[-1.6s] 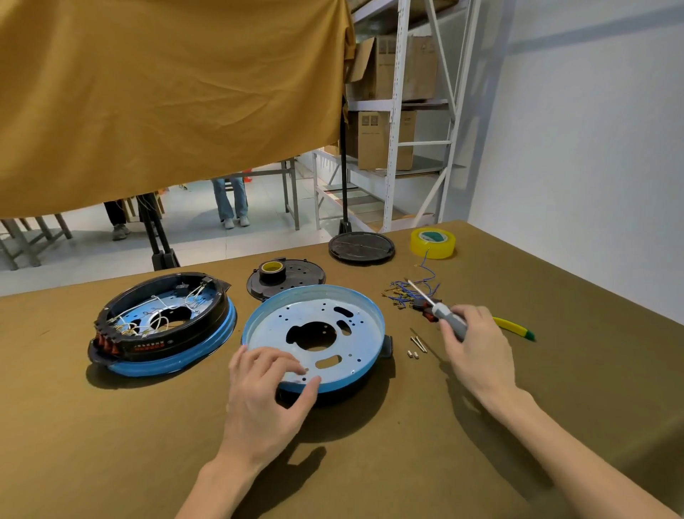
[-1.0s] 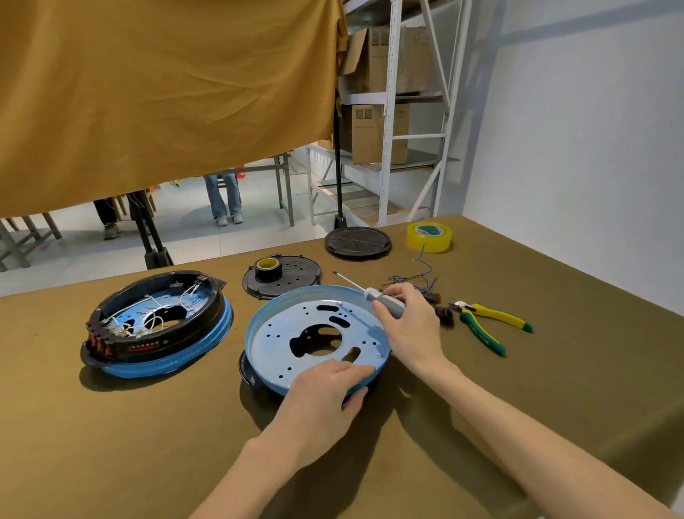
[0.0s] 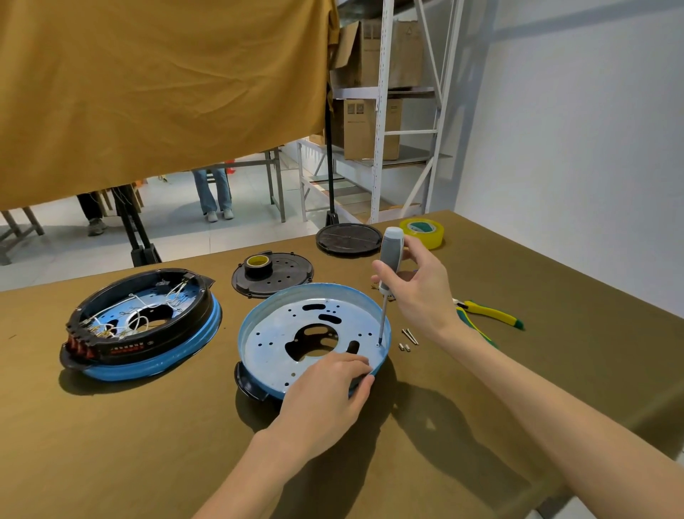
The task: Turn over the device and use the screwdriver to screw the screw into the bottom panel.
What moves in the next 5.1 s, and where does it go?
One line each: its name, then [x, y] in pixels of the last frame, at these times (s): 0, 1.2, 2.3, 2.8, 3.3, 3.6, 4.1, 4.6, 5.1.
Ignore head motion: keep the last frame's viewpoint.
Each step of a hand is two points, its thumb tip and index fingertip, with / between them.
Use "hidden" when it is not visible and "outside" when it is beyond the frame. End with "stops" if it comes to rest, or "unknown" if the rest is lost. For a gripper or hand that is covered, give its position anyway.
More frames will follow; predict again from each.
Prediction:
grey and white screwdriver: [388, 277] [382, 278] [379, 278] [380, 282] [379, 281] [382, 285] [373, 286] [363, 278] [368, 320]
left hand: [373, 372]/[375, 352] [373, 372]/[375, 351] [372, 372]/[374, 355] [373, 374]/[376, 352] [377, 316]/[385, 309] [385, 317]/[382, 319] [349, 385]/[361, 365] [267, 379]/[249, 381] [251, 357]/[265, 364]
right hand: [373, 260]/[387, 233] [358, 269]/[389, 245] [359, 270]/[387, 254] [357, 239]/[366, 263] [387, 232]/[361, 252] [360, 245]/[376, 245] [356, 258]/[364, 240] [374, 260]/[394, 271] [350, 334]/[350, 330]

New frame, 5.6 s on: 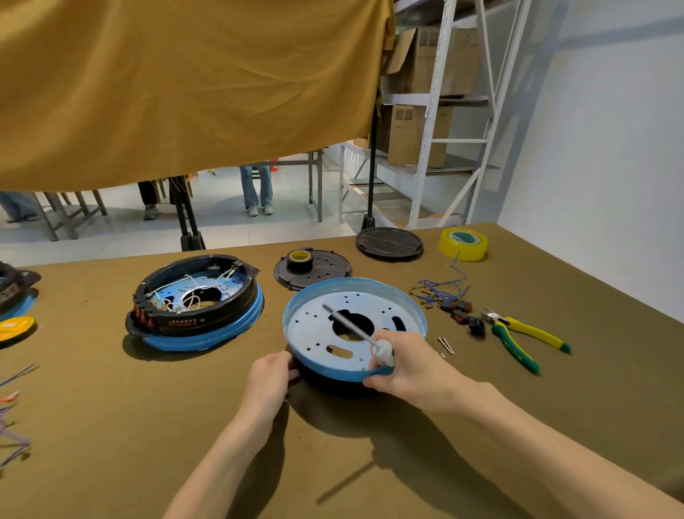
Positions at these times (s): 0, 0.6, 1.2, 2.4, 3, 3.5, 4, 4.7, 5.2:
round blue and black device base: [354, 331] [368, 281] [373, 286] [366, 352] [381, 361] stops
grey and white screwdriver: [376, 346] [434, 256] [429, 251] [364, 291] [363, 288] [363, 289] [367, 287] [365, 289] [357, 284]
left hand: [285, 357]/[296, 352] [371, 335]/[369, 292] [354, 293]/[349, 266] [302, 323]/[311, 347] [306, 332]/[313, 361] stops
right hand: [365, 380]/[378, 367] [391, 275]/[422, 270] [382, 269]/[405, 269] [363, 295]/[370, 282] [358, 268]/[380, 253] [357, 270]/[382, 252] [359, 269]/[384, 249] [357, 271]/[382, 251] [343, 267]/[373, 249]

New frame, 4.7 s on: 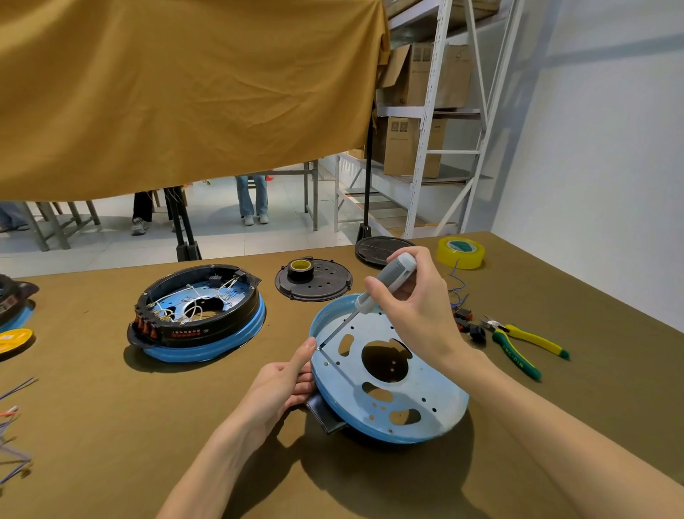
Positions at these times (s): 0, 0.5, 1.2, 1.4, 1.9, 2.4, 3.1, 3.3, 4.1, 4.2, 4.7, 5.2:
round blue and black device base: [387, 368] [386, 369] [402, 377] stops
grey and white screwdriver: [372, 297] [364, 294] [335, 300] [338, 297] [342, 299] [348, 295] [345, 294] [345, 294] [350, 296] [350, 295] [347, 293] [344, 296]
left hand: [312, 338]/[323, 368] [314, 342]/[322, 372] [326, 355]/[327, 380] [327, 356]/[327, 381] [329, 358]/[328, 384] stops
right hand: [365, 280]/[388, 260] [350, 277]/[379, 258] [325, 278]/[327, 263] [310, 258]/[348, 267] [325, 269]/[331, 255] [334, 269]/[341, 260] [327, 268]/[333, 257] [314, 264]/[343, 251] [319, 256]/[349, 257] [328, 268]/[343, 258] [339, 287]/[328, 257] [327, 286]/[326, 255]

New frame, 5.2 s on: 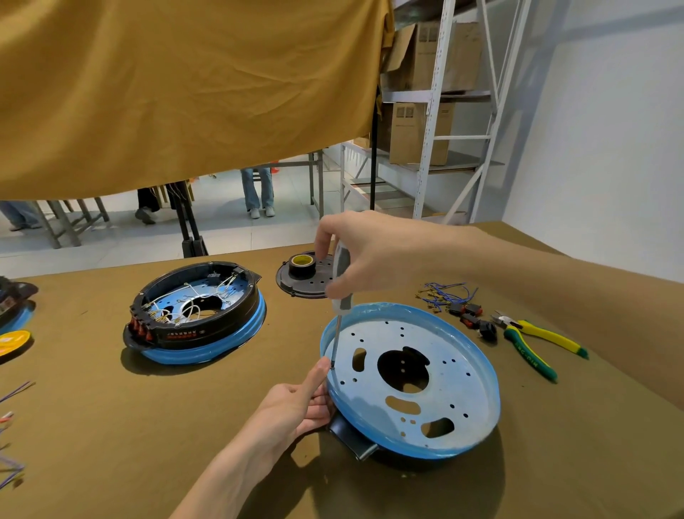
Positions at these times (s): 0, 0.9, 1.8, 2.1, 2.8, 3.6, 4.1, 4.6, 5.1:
grey and white screwdriver: [341, 297] [346, 297] [342, 299] [347, 301] [349, 300] [348, 300] [345, 302] [358, 309] [351, 307]
right hand: [322, 287]/[321, 253] [341, 281]/[334, 261] [341, 294]/[323, 261] [332, 286]/[332, 262] [320, 276]/[343, 254] [320, 273]/[342, 256] [344, 301]/[328, 267] [332, 291]/[364, 276] [331, 285]/[339, 272]

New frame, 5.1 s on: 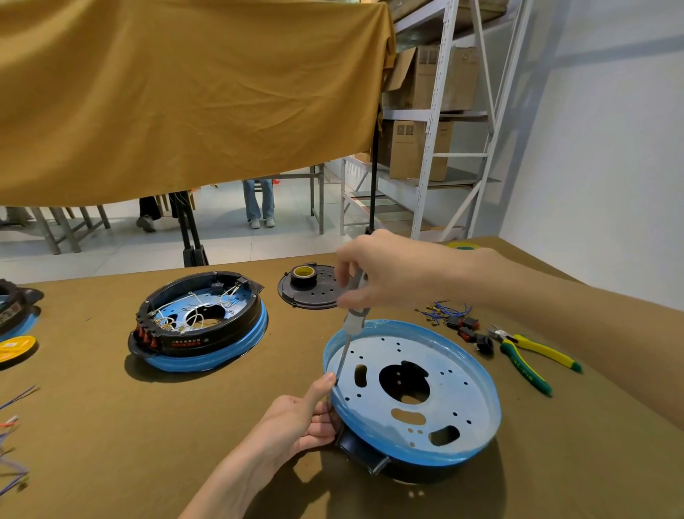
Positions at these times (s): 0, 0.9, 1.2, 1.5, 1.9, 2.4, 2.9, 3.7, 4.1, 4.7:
round blue and black device base: [410, 394] [409, 394] [397, 387] [353, 357] [344, 351] [346, 351] [350, 349] [361, 353] stops
grey and white screwdriver: [355, 318] [369, 320] [383, 310] [451, 307] [438, 376] [432, 373] [440, 386] stops
left hand: [336, 373]/[335, 409] [333, 373]/[336, 407] [320, 370]/[323, 398] [289, 355]/[289, 381] [286, 353]/[279, 374] [287, 353]/[277, 359] [293, 353]/[292, 366] [298, 360]/[295, 368] [296, 357]/[291, 372] [297, 360]/[292, 376]
right hand: [335, 297]/[343, 284] [353, 317]/[363, 292] [372, 304]/[395, 301] [448, 300]/[448, 323] [428, 375]/[437, 372] [424, 366]/[433, 359] [311, 344]/[307, 336] [296, 359]/[295, 356] stops

